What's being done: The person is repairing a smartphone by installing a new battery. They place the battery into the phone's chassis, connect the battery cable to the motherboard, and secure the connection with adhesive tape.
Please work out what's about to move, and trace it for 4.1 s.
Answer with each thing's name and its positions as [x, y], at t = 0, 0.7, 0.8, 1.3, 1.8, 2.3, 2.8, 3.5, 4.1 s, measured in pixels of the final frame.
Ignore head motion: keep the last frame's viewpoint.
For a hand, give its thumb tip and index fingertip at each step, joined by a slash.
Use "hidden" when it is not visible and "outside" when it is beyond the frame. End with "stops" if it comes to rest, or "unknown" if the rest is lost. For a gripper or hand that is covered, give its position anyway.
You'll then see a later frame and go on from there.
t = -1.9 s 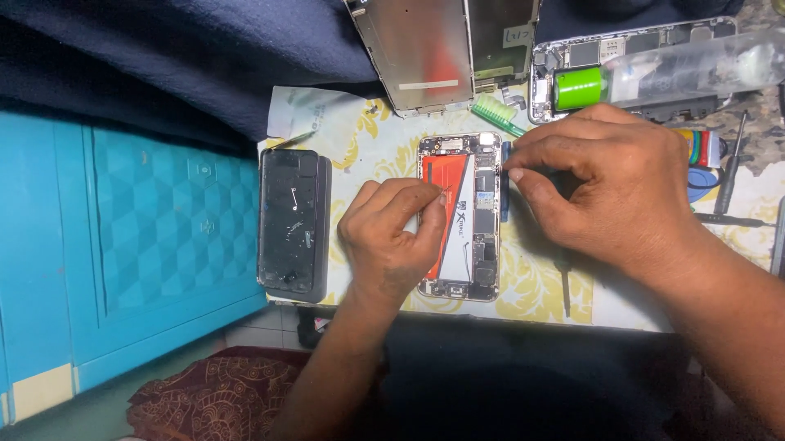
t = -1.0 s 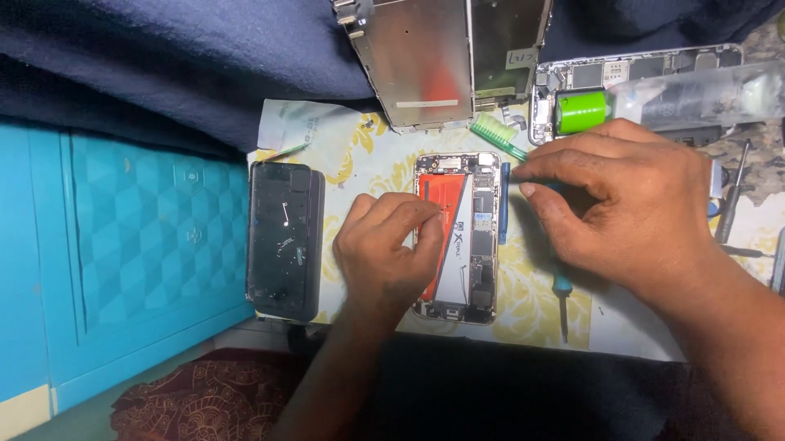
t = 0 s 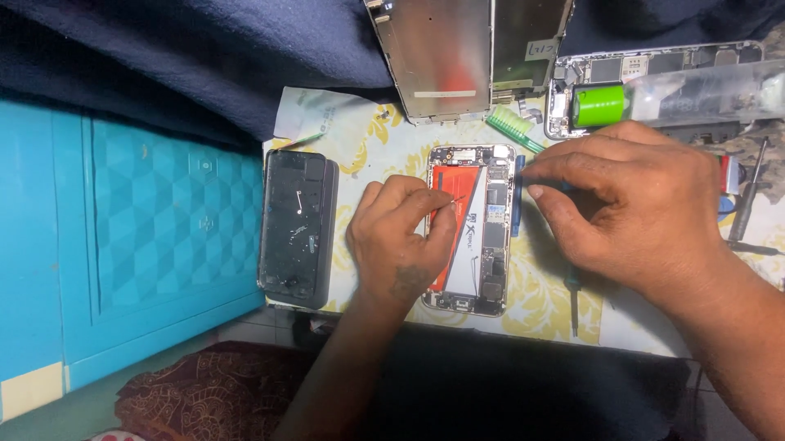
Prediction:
left hand: [439, 202]/[449, 203] [443, 212]/[446, 197] [444, 210]/[445, 196] [431, 209]/[442, 199] [373, 250]/[378, 252] [287, 296]/[279, 275] [286, 272]/[283, 268] [310, 256]/[304, 235] [314, 252]/[314, 235]
right hand: [535, 179]/[527, 175] [539, 178]/[529, 176] [541, 178]/[528, 177] [535, 182]/[524, 176] [539, 192]/[527, 175] [529, 199]/[523, 180] [525, 216]/[505, 185] [542, 193]/[532, 174] [543, 194]/[533, 175]

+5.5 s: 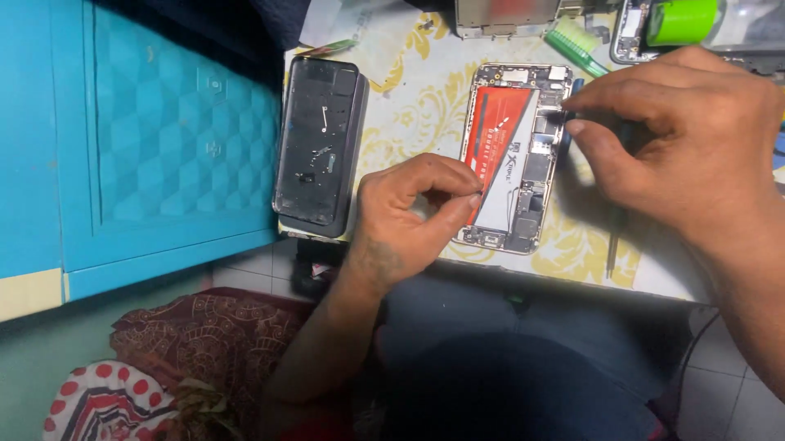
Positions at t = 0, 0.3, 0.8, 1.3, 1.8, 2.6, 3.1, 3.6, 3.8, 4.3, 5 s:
tiny dark metal clip: [480, 192] [490, 183] [475, 175] [481, 174] [484, 173] [486, 127] [486, 111] [465, 125] hidden hidden hidden
left hand: [474, 199]/[468, 201] [482, 188]/[482, 181] [470, 179]/[472, 151] [472, 178]/[478, 141] [476, 175]/[484, 140] [473, 129]/[481, 116] [472, 117]/[477, 108] [447, 130]/[461, 120] [348, 123]/[355, 113] [308, 133]/[316, 127] [330, 136]/[321, 122]
right hand: [578, 116]/[572, 107] [575, 124]/[568, 106] [578, 122]/[566, 107] [577, 121]/[568, 108] [573, 124]/[564, 109] [576, 127]/[564, 115] [571, 126]/[557, 114] [573, 124]/[563, 119] [569, 131]/[558, 117] stops

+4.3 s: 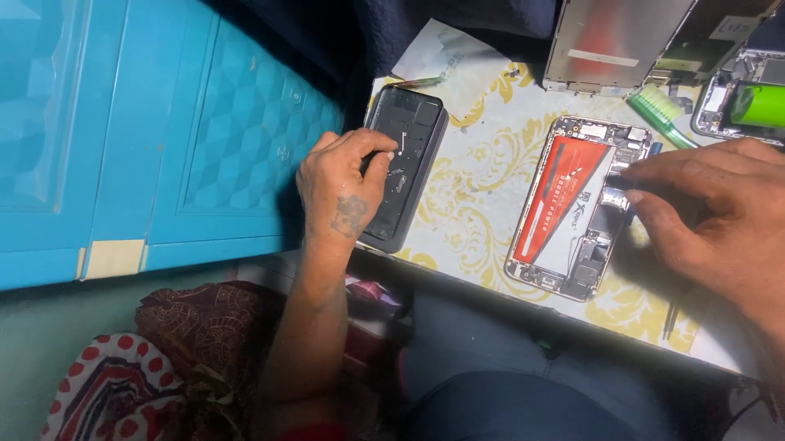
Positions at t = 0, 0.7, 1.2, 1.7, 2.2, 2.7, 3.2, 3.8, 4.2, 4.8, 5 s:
thin silver metal bracket: [402, 142] [402, 142] [402, 142] [405, 137] [532, 162] hidden hidden [586, 141] [571, 141] [580, 138] [582, 139]
left hand: [384, 154]/[393, 149] [402, 159]/[397, 145] [399, 149]/[401, 148] [393, 144]/[396, 145] [527, 161]/[525, 161] [523, 133]/[544, 102] [536, 129]/[549, 119] [574, 149]/[581, 139] [565, 139]/[573, 133] [562, 144]/[587, 96] [564, 141]/[591, 91]
right hand: [636, 194]/[625, 175] [636, 192]/[625, 173] [652, 185]/[632, 175] [649, 185]/[636, 172] [657, 183]/[643, 172] [650, 183]/[641, 167] [653, 182]/[642, 171] [646, 185]/[632, 174] [629, 173]/[620, 163] [605, 141]/[597, 131] [603, 142]/[596, 135]

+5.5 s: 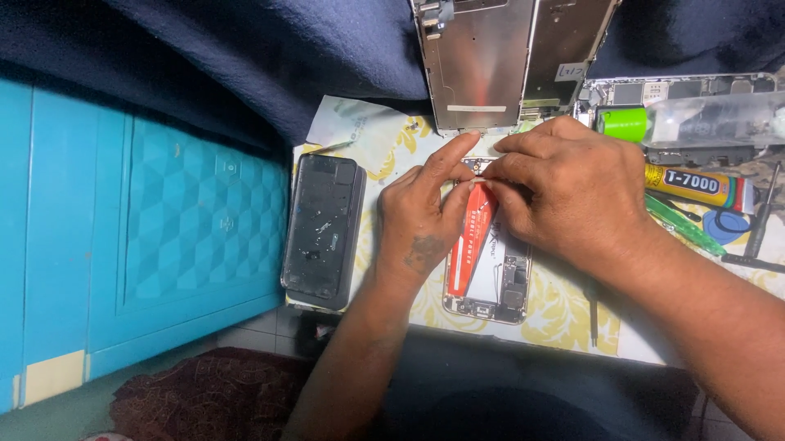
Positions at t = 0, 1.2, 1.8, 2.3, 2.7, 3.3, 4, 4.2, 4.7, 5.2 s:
left hand: [465, 181]/[472, 136] [463, 186]/[467, 138] [446, 174]/[455, 160] [444, 178]/[457, 164] [447, 176]/[458, 161] [469, 178]/[473, 169] [464, 170]/[471, 160] [457, 168]/[466, 152] [449, 170]/[465, 154] [445, 165]/[460, 154]
right hand: [493, 178]/[493, 168] [501, 178]/[495, 174] [495, 174]/[495, 167] [494, 172]/[489, 164] [510, 166]/[510, 167] [505, 180]/[501, 176] [509, 174]/[505, 169] [507, 166]/[510, 171] [512, 176]/[507, 177] [514, 176]/[513, 175]

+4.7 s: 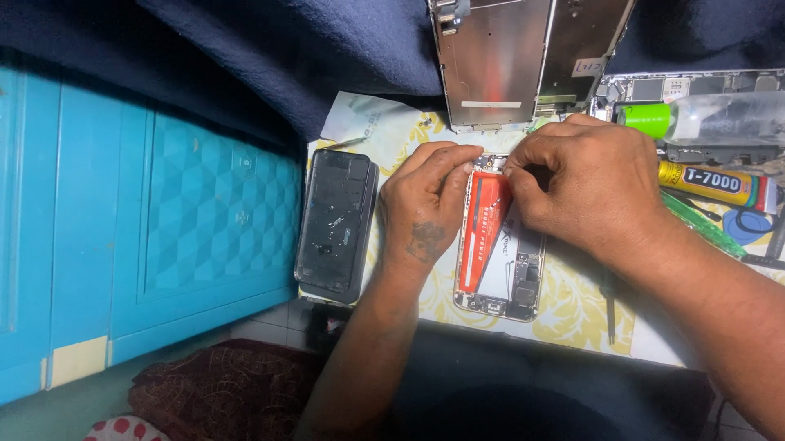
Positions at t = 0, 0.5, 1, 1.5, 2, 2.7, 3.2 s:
thin silver metal bracket: [495, 169] [498, 171] [517, 170] [526, 165] [526, 168] [531, 171] [526, 179]
left hand: [461, 165]/[478, 150] [457, 160]/[473, 149] [477, 178]/[486, 165] [483, 180]/[483, 165] [489, 187]/[490, 172] [486, 196]/[488, 199] [455, 185]/[459, 186]
right hand: [525, 172]/[519, 173] [526, 172]/[525, 171] [550, 164]/[547, 170] [556, 163]/[550, 165] [558, 166]/[557, 167] [564, 168]/[560, 167] [555, 179]/[549, 176]

